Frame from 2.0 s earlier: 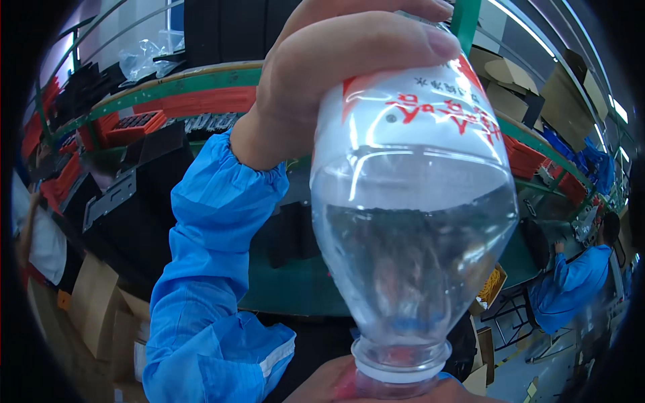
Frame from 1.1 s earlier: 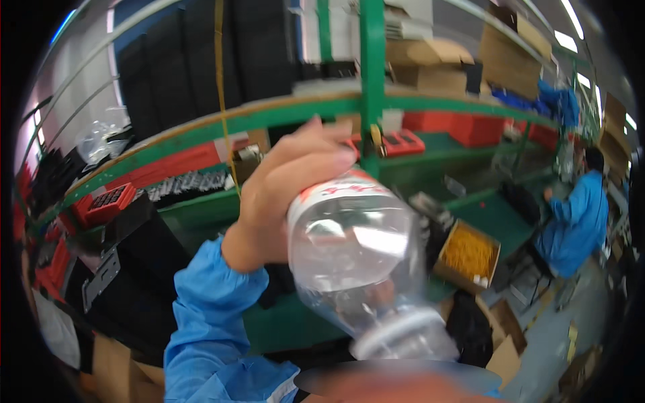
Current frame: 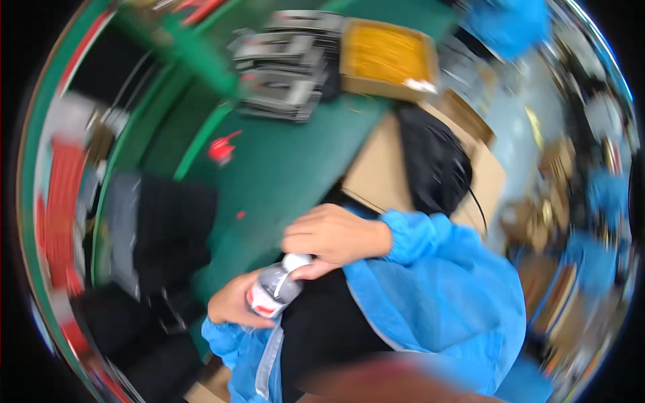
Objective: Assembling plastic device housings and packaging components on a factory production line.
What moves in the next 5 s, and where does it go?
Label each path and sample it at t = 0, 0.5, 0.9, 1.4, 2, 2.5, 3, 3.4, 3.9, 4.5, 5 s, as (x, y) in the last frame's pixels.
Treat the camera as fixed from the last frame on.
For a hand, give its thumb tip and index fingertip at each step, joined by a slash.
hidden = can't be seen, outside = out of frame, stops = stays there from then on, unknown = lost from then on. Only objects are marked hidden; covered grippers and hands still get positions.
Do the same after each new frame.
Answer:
clear plastic water bottle with red and white label: (270, 292) (274, 329) (301, 391) outside (277, 396) (283, 383) (275, 394) (275, 394) hidden hidden hidden
white bottle cap: (295, 262) (250, 281) (270, 402) (265, 392) (261, 384) (263, 372) (259, 382) (259, 382) hidden hidden hidden
bundle of bubble wrap bags: hidden hidden (307, 376) (307, 376) (307, 376) (307, 376) (304, 372) (300, 375) (302, 364) (291, 382) (210, 360)
left hand: (271, 330)/(284, 280) (297, 336)/(266, 315) (296, 389)/(293, 389) outside (284, 398)/(269, 402) (288, 386)/(285, 394) (318, 365)/(308, 370) (319, 362)/(303, 372) (324, 356)/(305, 365) (310, 381)/(293, 386) (243, 375)/(229, 347)
right hand: (298, 279)/(300, 254) (250, 285)/(264, 272) (245, 329)/(241, 318) (245, 323)/(241, 315) (245, 322)/(242, 316) (243, 321)/(241, 317) (243, 322)/(242, 317) (244, 320)/(241, 315) (243, 325)/(243, 320) (240, 328)/(241, 319) (222, 274)/(228, 257)

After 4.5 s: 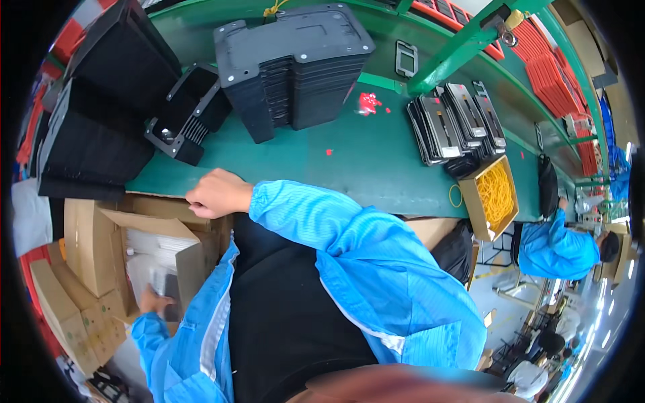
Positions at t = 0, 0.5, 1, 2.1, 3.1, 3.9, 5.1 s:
bundle of bubble wrap bags: (163, 287) (179, 213) (295, 150) (310, 153) (314, 162) (376, 174) (371, 149)
silver metal phone frame: (406, 58) (406, 58) (393, 52) (287, 39) (281, 35) stops
yellow rubber band: hidden (178, 225) (308, 186) (319, 185) (321, 188) (376, 162) (388, 225)
left hand: (170, 300)/(152, 286) (160, 249)/(171, 211) (300, 191)/(297, 149) (313, 191)/(304, 132) (311, 173)/(318, 145) (355, 147)/(379, 164) (344, 127)/(364, 130)
right hand: (196, 207)/(204, 203) (280, 166)/(300, 164) (397, 49)/(396, 46) (325, 29)/(340, 24) (355, 177)/(361, 168) (398, 211)/(404, 216) (382, 246)/(394, 261)

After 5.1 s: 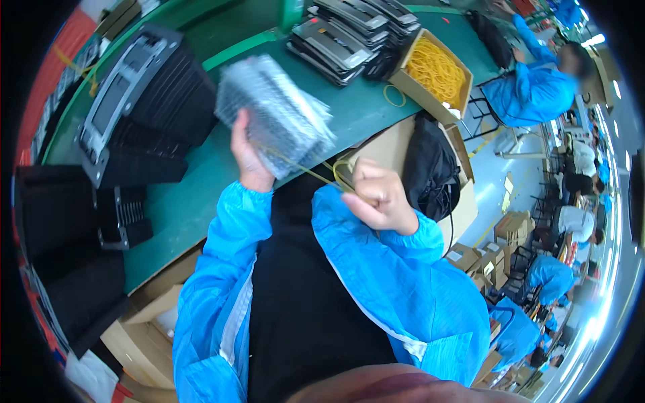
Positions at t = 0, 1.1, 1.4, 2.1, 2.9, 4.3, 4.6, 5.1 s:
bundle of bubble wrap bags: (274, 113) (286, 158) (272, 106) (280, 77) (323, 48) (358, 115) (355, 42) (283, 145)
stack of dark metal plates: hidden hidden hidden hidden (288, 136) (304, 84) hidden hidden
left hand: (239, 111)/(262, 98) (229, 135)/(265, 118) (295, 142)/(233, 84) (303, 137)/(203, 56) (298, 144)/(264, 97) (240, 163)/(230, 147) (237, 163)/(232, 152) (282, 184)/(234, 134)
right hand: (339, 199)/(361, 205) (302, 168)/(276, 142) (281, 143)/(284, 89) (312, 122)/(286, 72) (378, 49)/(354, 18) (376, 85)/(355, 82) (377, 15)/(362, 18) (305, 141)/(298, 116)

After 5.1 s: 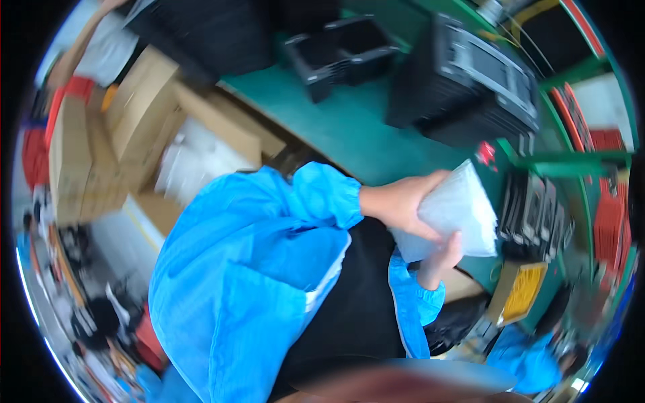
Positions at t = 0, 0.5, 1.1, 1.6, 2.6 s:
bundle of bubble wrap bags: (451, 214) (165, 149) (189, 148) hidden hidden
silver metal phone frame: (526, 144) (526, 144) (526, 144) (526, 144) (476, 179)
left hand: (432, 232)/(453, 172) (174, 169)/(162, 144) (196, 154)/(175, 141) (229, 176)/(221, 167) (353, 129)/(366, 89)
right hand: (458, 227)/(466, 208) (425, 168)/(422, 165) (420, 171)/(419, 170) (508, 136)/(508, 133) (486, 158)/(492, 151)

